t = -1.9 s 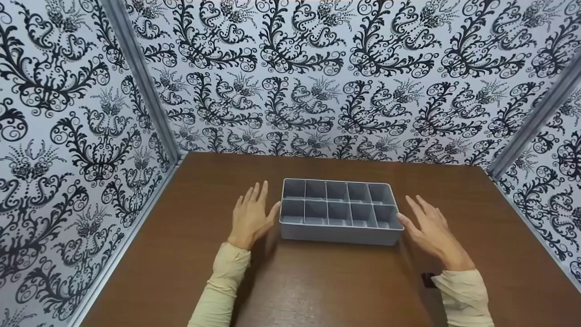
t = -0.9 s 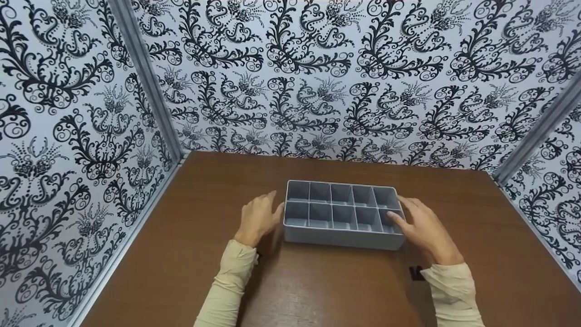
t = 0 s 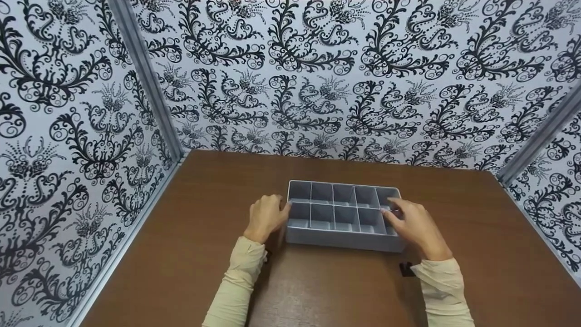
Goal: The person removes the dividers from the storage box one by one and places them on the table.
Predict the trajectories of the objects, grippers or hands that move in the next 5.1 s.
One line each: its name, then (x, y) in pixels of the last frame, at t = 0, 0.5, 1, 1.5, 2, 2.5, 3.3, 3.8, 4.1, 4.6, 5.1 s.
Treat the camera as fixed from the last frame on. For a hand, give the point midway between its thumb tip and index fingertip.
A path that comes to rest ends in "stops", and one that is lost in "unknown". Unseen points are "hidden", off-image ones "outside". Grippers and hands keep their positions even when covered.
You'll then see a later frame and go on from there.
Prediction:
left hand: (288, 207) (291, 213) (289, 214) (286, 218) stops
right hand: (386, 208) (386, 212) (384, 212) (384, 214) (384, 216) (381, 224) (382, 226) (383, 224) (384, 223) (385, 218) (386, 215)

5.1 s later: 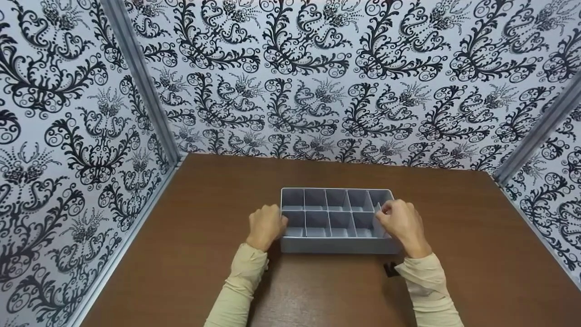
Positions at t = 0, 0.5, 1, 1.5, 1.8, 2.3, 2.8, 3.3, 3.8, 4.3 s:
gray square plastic divider: (379, 221) (380, 219) (382, 217) (386, 215) (401, 211) (425, 208) (425, 213) (423, 218) (422, 222) (419, 228)
right hand: (382, 217) (384, 213) (385, 209) (393, 206) (409, 201) (433, 201) (432, 208) (430, 214) stops

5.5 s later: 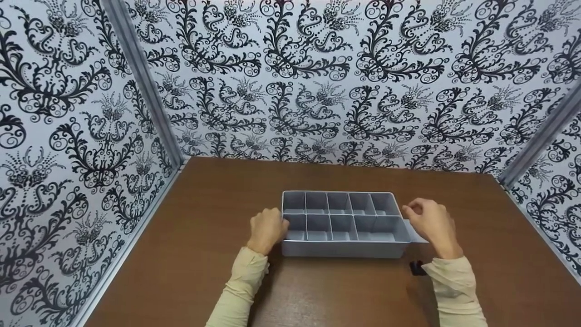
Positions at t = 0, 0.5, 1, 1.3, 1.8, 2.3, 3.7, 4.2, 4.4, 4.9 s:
right hand: (407, 210) (378, 211) (364, 217) (359, 220) (356, 230) (355, 233) (357, 224) (358, 222) (359, 221) (358, 217)

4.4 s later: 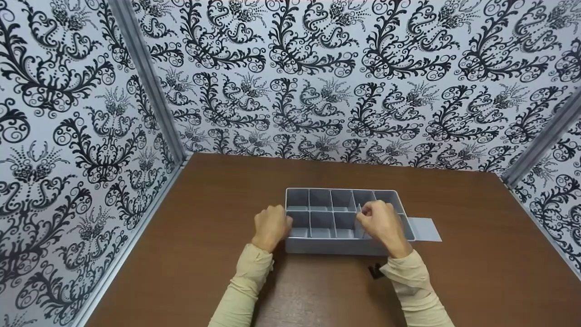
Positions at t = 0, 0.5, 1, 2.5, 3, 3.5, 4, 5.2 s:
gray square plastic divider: (361, 221) (362, 219) (362, 218) (381, 208) (417, 207) (446, 218) (456, 220) (456, 226)
right hand: (363, 219) (362, 214) (363, 212) (392, 199) (428, 198) (455, 209) (467, 213) (472, 220)

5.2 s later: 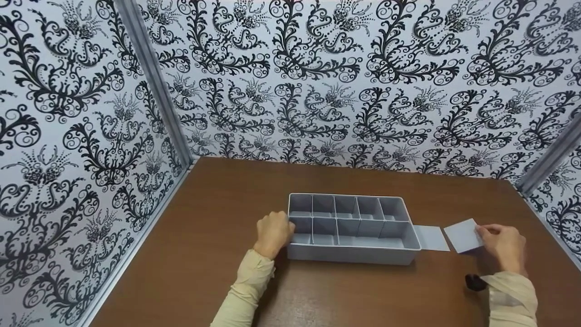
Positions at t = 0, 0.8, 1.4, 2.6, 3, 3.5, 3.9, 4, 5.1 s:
gray square plastic divider: (464, 236) (453, 246) stops
right hand: (482, 230) (475, 219) (438, 212) (339, 226) (337, 235) (337, 237) (337, 236) (336, 235) (337, 225)

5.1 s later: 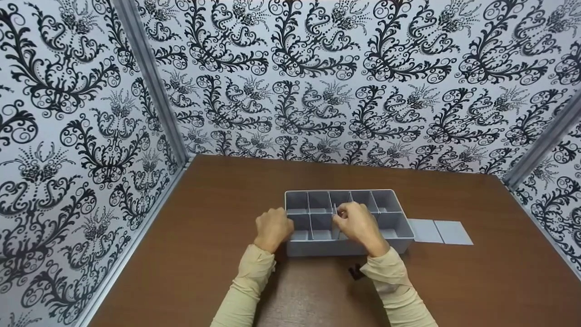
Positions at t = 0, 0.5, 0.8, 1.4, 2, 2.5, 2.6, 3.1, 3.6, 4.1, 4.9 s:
gray square plastic divider: (337, 222) (338, 219) (339, 217) (339, 216) (342, 210) (383, 206) (395, 206) (430, 222) (435, 243) (433, 251) (435, 256)
right hand: (336, 219) (337, 212) (337, 211) (341, 206) (351, 201) (396, 198) (408, 198) (445, 215) (447, 237) (446, 247) (455, 252)

